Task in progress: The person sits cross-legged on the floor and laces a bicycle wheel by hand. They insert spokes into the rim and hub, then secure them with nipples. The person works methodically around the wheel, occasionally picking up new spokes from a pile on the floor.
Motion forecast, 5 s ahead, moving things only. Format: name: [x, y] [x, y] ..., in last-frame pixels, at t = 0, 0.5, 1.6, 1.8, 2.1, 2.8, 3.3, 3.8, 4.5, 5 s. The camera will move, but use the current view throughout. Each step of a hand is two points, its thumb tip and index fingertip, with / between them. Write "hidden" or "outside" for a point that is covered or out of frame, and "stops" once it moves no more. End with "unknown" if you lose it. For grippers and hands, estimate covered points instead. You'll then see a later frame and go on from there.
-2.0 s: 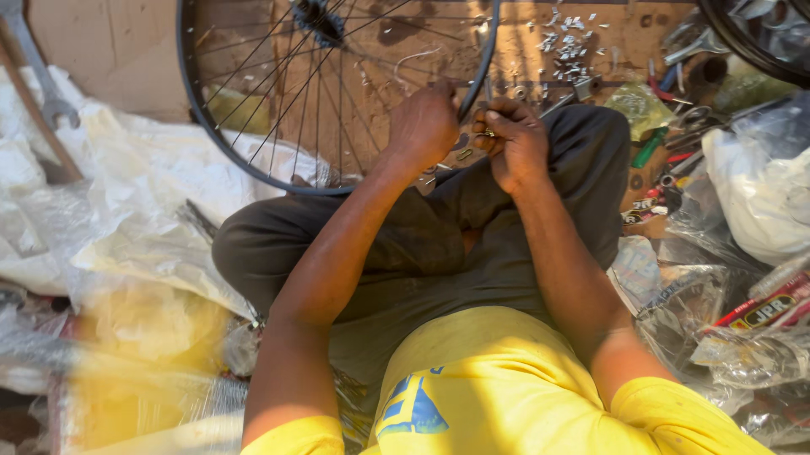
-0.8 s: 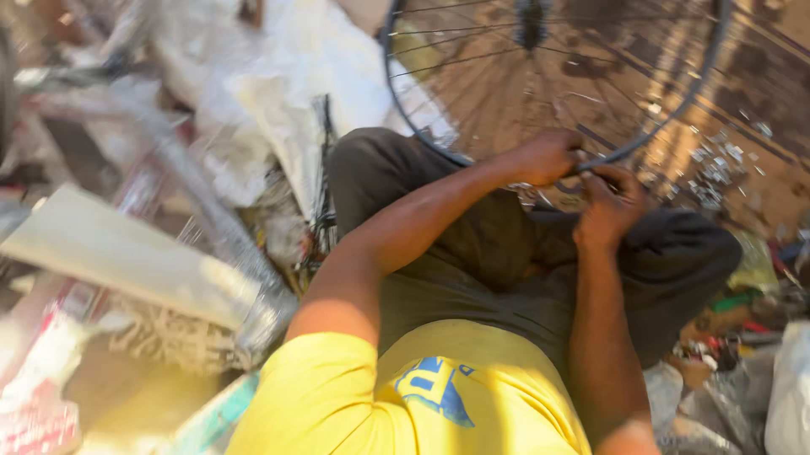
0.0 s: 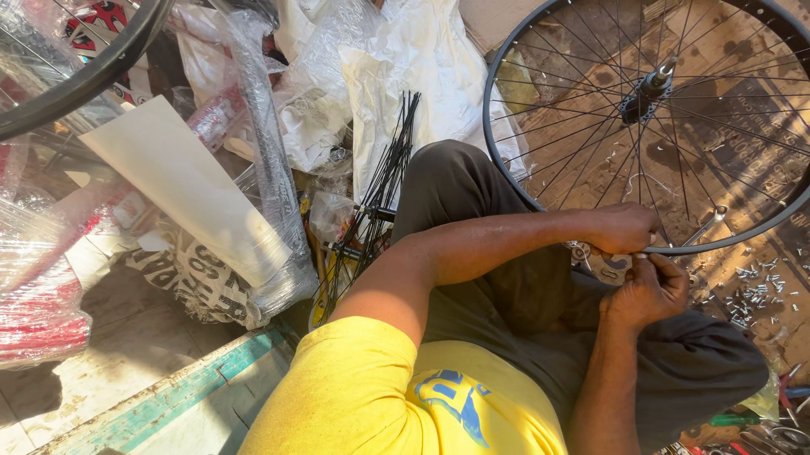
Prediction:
black spoked bicycle wheel: [652, 104] [655, 104] [684, 124] [688, 124] [691, 129] [682, 134] [682, 137] [666, 151] [723, 112] [740, 102]
left hand: [644, 239]/[639, 241] [650, 235]/[640, 239] [669, 246]/[658, 247] [676, 247]/[648, 242] [676, 249]/[671, 250] [682, 244]/[660, 242] [679, 245]/[668, 247] [679, 243]/[673, 244] [672, 231]/[657, 234] [612, 198]/[611, 195]
right hand: [639, 255]/[651, 259] [636, 256]/[653, 261] [660, 260]/[680, 262] [665, 261]/[682, 264] [668, 266]/[685, 267] [668, 263]/[682, 266] [672, 264]/[686, 267] [677, 264]/[689, 266] [749, 289]/[753, 282] [772, 278]/[783, 271]

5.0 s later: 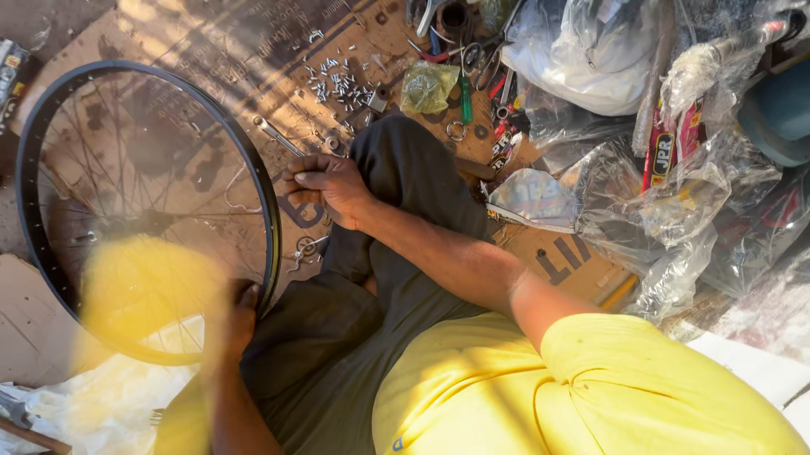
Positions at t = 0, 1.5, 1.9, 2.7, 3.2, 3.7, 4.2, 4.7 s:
black spoked bicycle wheel: [146, 217] [155, 266] [150, 269] [180, 282] [179, 299] [179, 305] stops
handful of silver spoke nipples: hidden hidden hidden [329, 212] [312, 247] hidden hidden hidden
left hand: [254, 289]/[254, 287] [154, 213]/[159, 211] [151, 249]/[170, 241] [272, 284]/[269, 288] [260, 245]/[254, 247] stops
right hand: [302, 177]/[295, 170] [291, 215]/[299, 210] [290, 214]/[298, 206] [317, 187]/[311, 184] [298, 224]/[297, 222] [288, 258]/[286, 253] [284, 264]/[283, 264] [285, 263]/[286, 262]

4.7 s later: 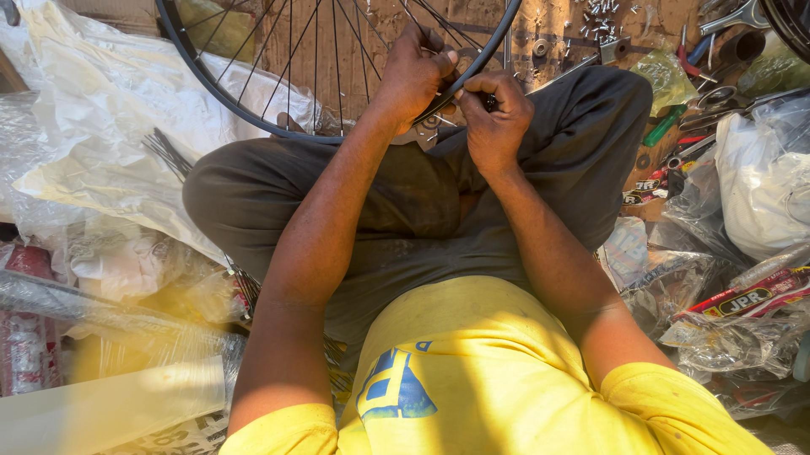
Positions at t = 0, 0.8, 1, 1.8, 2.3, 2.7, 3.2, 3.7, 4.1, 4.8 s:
black spoked bicycle wheel: [334, 35] [338, 25] [341, 22] [340, 22] [348, 19] [344, 21] [349, 24] [344, 13] [341, 20] [336, 23]
left hand: [452, 51]/[438, 48] [455, 61]/[432, 48] [458, 70]/[453, 64] [460, 69]/[452, 72] [467, 67]/[450, 77] [459, 73]/[446, 79] [453, 79]/[431, 95] [439, 71]/[439, 66] [455, 68]/[454, 58] [474, 31]/[467, 12]
right hand: [462, 90]/[470, 91] [461, 86]/[480, 78] [461, 92]/[472, 79] [460, 92]/[470, 84] [536, 55]/[532, 40] [548, 36]/[546, 30] [529, 41]/[529, 40] [505, 61]/[504, 50] [488, 74]/[494, 65] [494, 56]/[496, 59]

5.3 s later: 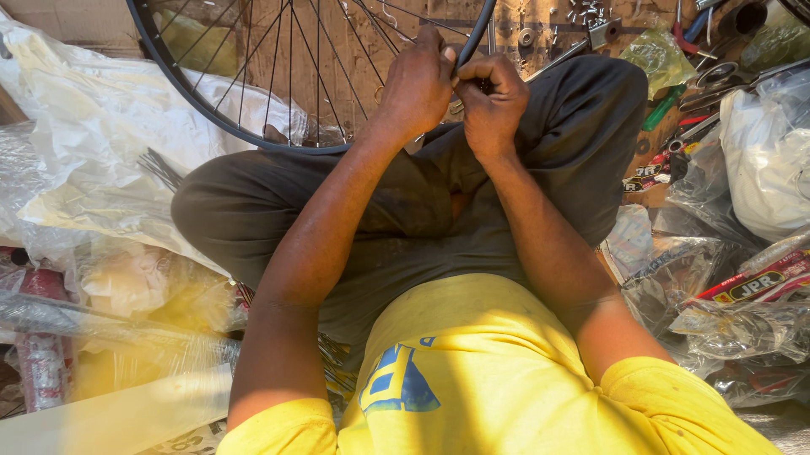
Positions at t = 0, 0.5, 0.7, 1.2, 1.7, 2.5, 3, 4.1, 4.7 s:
black spoked bicycle wheel: [309, 38] [310, 41] [313, 45] [314, 44] [315, 45] [327, 43] [325, 42] [326, 44] [337, 53]
left hand: [451, 49]/[438, 52] [444, 61]/[433, 74] [446, 59]/[433, 74] [442, 59]/[431, 76] [442, 57]/[431, 74] [435, 68]/[420, 83] [429, 74]/[422, 80] [430, 90]/[424, 94] [394, 97]/[382, 90]
right hand: [458, 76]/[463, 79] [448, 89]/[457, 90] [447, 87]/[456, 89] [445, 84]/[455, 83] [443, 84]/[454, 82] [432, 102]/[445, 91] [436, 100]/[444, 92] [528, 31]/[528, 28] outside/[513, 3]

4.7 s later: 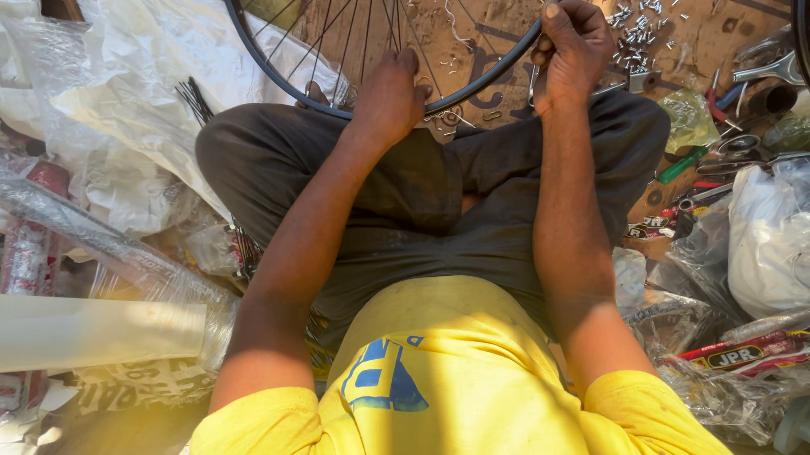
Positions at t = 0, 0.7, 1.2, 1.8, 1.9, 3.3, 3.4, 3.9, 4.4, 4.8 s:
black spoked bicycle wheel: [380, 28] [382, 6] outside outside outside [368, 16] outside outside outside outside
right hand: [552, 5]/[560, 13] [533, 15]/[543, 20] [539, 15]/[546, 18] [547, 11]/[550, 8] [548, 11]/[551, 8] [477, 77]/[492, 79] [482, 76]/[500, 76] [482, 64]/[501, 55] [486, 68]/[496, 60] [552, 34]/[546, 29]

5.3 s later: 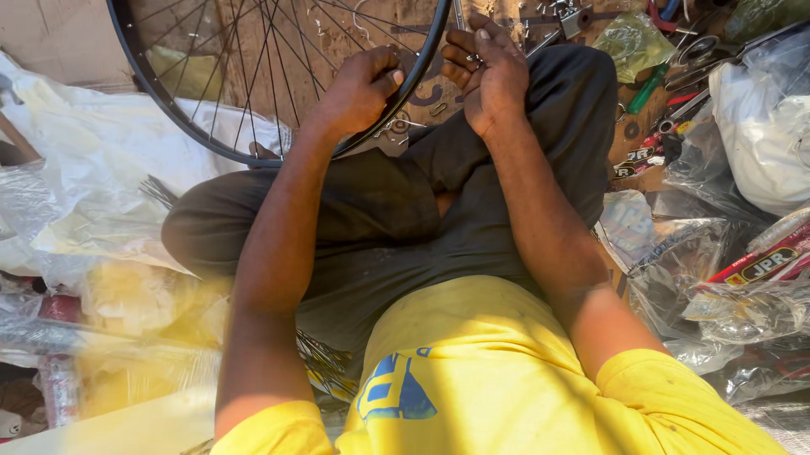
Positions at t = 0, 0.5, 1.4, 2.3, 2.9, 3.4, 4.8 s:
black spoked bicycle wheel: [276, 38] [298, 63] [292, 25] [288, 53] [281, 0] outside [295, 14]
left hand: [404, 70]/[397, 78] [409, 82]/[392, 95] [413, 63]/[409, 62] [413, 50]/[410, 58] [414, 55]/[418, 66] [419, 51]/[422, 62] [411, 67]/[400, 85]
right hand: [485, 30]/[473, 18] [456, 40]/[455, 39] [440, 61]/[441, 59] [435, 66]/[437, 61] [426, 82]/[431, 78] [431, 77]/[435, 70] [416, 95]/[420, 86]

